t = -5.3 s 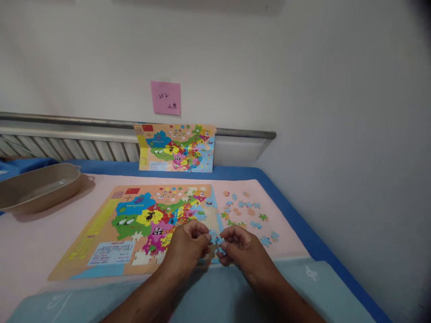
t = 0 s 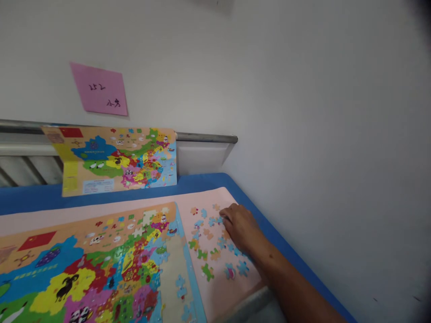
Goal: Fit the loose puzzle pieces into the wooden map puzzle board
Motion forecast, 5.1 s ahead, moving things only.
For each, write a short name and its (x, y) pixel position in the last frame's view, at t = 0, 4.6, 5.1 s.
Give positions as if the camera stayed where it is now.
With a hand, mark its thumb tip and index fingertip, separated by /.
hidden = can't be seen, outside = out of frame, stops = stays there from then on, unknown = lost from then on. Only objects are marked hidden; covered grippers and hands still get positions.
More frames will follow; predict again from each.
light blue puzzle piece: hidden (196, 266) (169, 311)
right hand: (227, 219)/(222, 220) (196, 274)/(189, 263) (182, 322)/(175, 316)

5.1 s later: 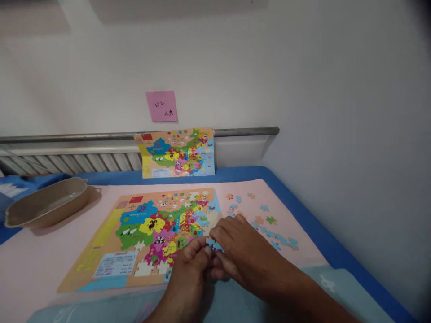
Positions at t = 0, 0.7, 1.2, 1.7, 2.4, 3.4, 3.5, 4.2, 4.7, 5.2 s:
light blue puzzle piece: (211, 243) (170, 235) (168, 252) (170, 251) (185, 263) (184, 269) stops
blue puzzle piece with pink mark: hidden (214, 244) (212, 238) (209, 221) (196, 266) (190, 277) (190, 278) (191, 273) stops
left hand: (216, 245)/(219, 245) (172, 233)/(171, 234) (170, 250)/(174, 253) (171, 251)/(175, 252) (189, 264)/(187, 262) (185, 266)/(184, 265) (185, 265)/(184, 264) (184, 263)/(182, 262) (185, 266)/(183, 264) (185, 268)/(183, 265)
right hand: (220, 252)/(216, 247) (227, 237)/(227, 244) (211, 245)/(212, 241) (213, 222)/(211, 228) (198, 257)/(201, 259) (190, 269)/(203, 271) (189, 270)/(202, 272) (188, 273)/(195, 262) (191, 269)/(199, 261) (189, 269)/(198, 263)

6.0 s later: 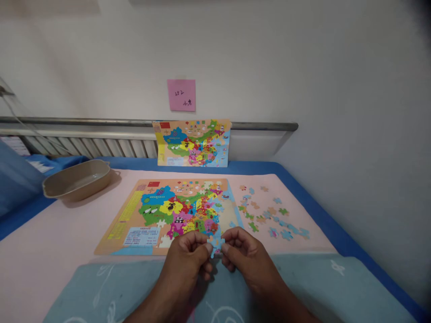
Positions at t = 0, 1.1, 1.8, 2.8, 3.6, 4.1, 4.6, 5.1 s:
blue puzzle piece with pink mark: (219, 244) (224, 250) (225, 250) (223, 256) (260, 224) (293, 212) (290, 214) (293, 212)
left hand: (216, 243)/(210, 244) (218, 245)/(212, 246) (219, 247)/(214, 248) (218, 249)/(213, 247) (226, 249)/(221, 254) unknown
right hand: (218, 243)/(222, 241) (220, 248)/(223, 249) (217, 250)/(220, 255) (217, 244)/(222, 256) (258, 217)/(262, 227) (293, 204)/(294, 212) stops

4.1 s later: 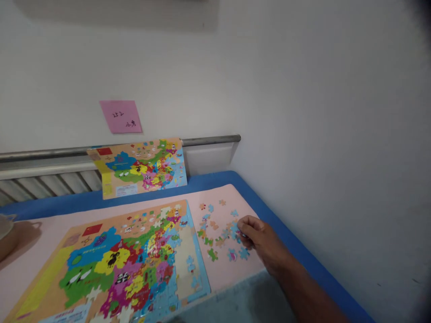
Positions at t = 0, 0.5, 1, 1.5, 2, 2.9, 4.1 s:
blue puzzle piece with pink mark: (239, 232) (237, 234) (240, 232) (240, 233) (233, 244) (213, 271) hidden
blue and magenta puzzle piece: hidden hidden hidden hidden (203, 272) (197, 282) (205, 284)
right hand: (237, 224)/(241, 231) (235, 225)/(238, 232) (237, 222)/(240, 229) (237, 224)/(239, 229) (229, 232)/(232, 238) (207, 258)/(212, 263) (204, 264)/(209, 270)

